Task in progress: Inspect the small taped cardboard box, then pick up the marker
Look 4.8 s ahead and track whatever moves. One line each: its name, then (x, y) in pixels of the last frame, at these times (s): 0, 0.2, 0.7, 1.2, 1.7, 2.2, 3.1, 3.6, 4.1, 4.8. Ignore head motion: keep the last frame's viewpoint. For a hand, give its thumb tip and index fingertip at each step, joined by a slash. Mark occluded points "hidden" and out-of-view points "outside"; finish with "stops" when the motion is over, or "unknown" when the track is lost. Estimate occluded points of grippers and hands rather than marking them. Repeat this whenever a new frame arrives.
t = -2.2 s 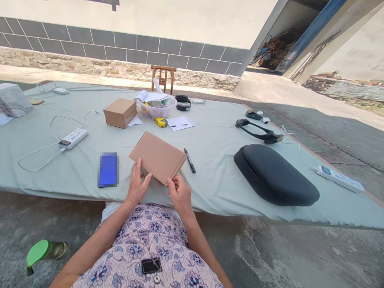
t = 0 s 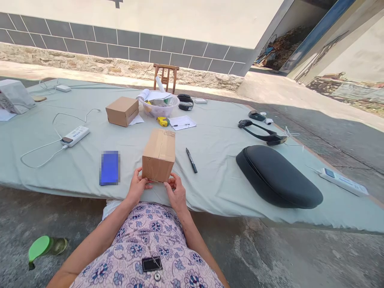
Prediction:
small taped cardboard box: (159, 155) (159, 156) (161, 156) (161, 155) (166, 152) (165, 152) (166, 149) (166, 149) (166, 150) (179, 166)
left hand: (149, 178)/(145, 168) (150, 177)/(148, 172) (148, 167)/(141, 158) (146, 168)/(148, 162) (152, 176)/(152, 164) (155, 172)/(147, 159) (150, 163)/(151, 162) (159, 172)/(148, 158) (162, 177)/(142, 152) unknown
right hand: (166, 182)/(168, 173) (168, 180)/(169, 175) (176, 173)/(178, 166) (175, 173)/(175, 165) (169, 179)/(171, 171) (175, 172)/(180, 164) (176, 169)/(175, 167) (169, 177)/(169, 180) (168, 175)/(167, 173) (198, 168)/(210, 158)

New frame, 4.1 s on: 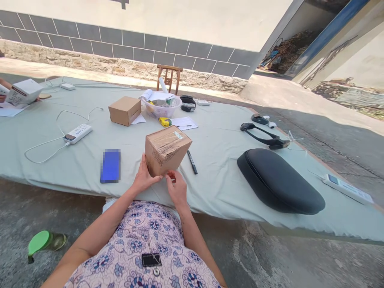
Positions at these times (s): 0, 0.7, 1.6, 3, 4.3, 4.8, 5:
small taped cardboard box: (167, 150) (180, 166) (165, 153) (166, 156) (167, 158) (165, 155) (166, 154)
right hand: (168, 175)/(167, 173) (198, 169)/(211, 159) (186, 173)/(183, 163) (184, 170)/(180, 164) (174, 173)/(181, 170) (174, 176)/(176, 171) (172, 179)/(172, 180)

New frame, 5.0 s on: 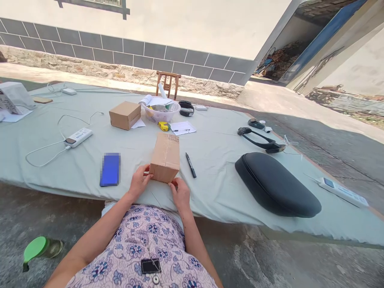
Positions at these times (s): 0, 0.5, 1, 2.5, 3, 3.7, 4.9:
black marker: (191, 166) (191, 166) (191, 166) (191, 166) (191, 166) (191, 166) (185, 178)
left hand: (150, 174)/(151, 165) (149, 174)/(151, 174) (150, 173)/(153, 174) (145, 167)/(140, 158) (145, 168)/(141, 163) (145, 170)/(135, 156) (144, 170)/(136, 156)
right hand: (171, 182)/(171, 184) (171, 182)/(170, 185) (174, 180)/(173, 186) (175, 170)/(182, 164) (178, 164)/(180, 169) (181, 161)/(177, 161) (184, 178)/(182, 175)

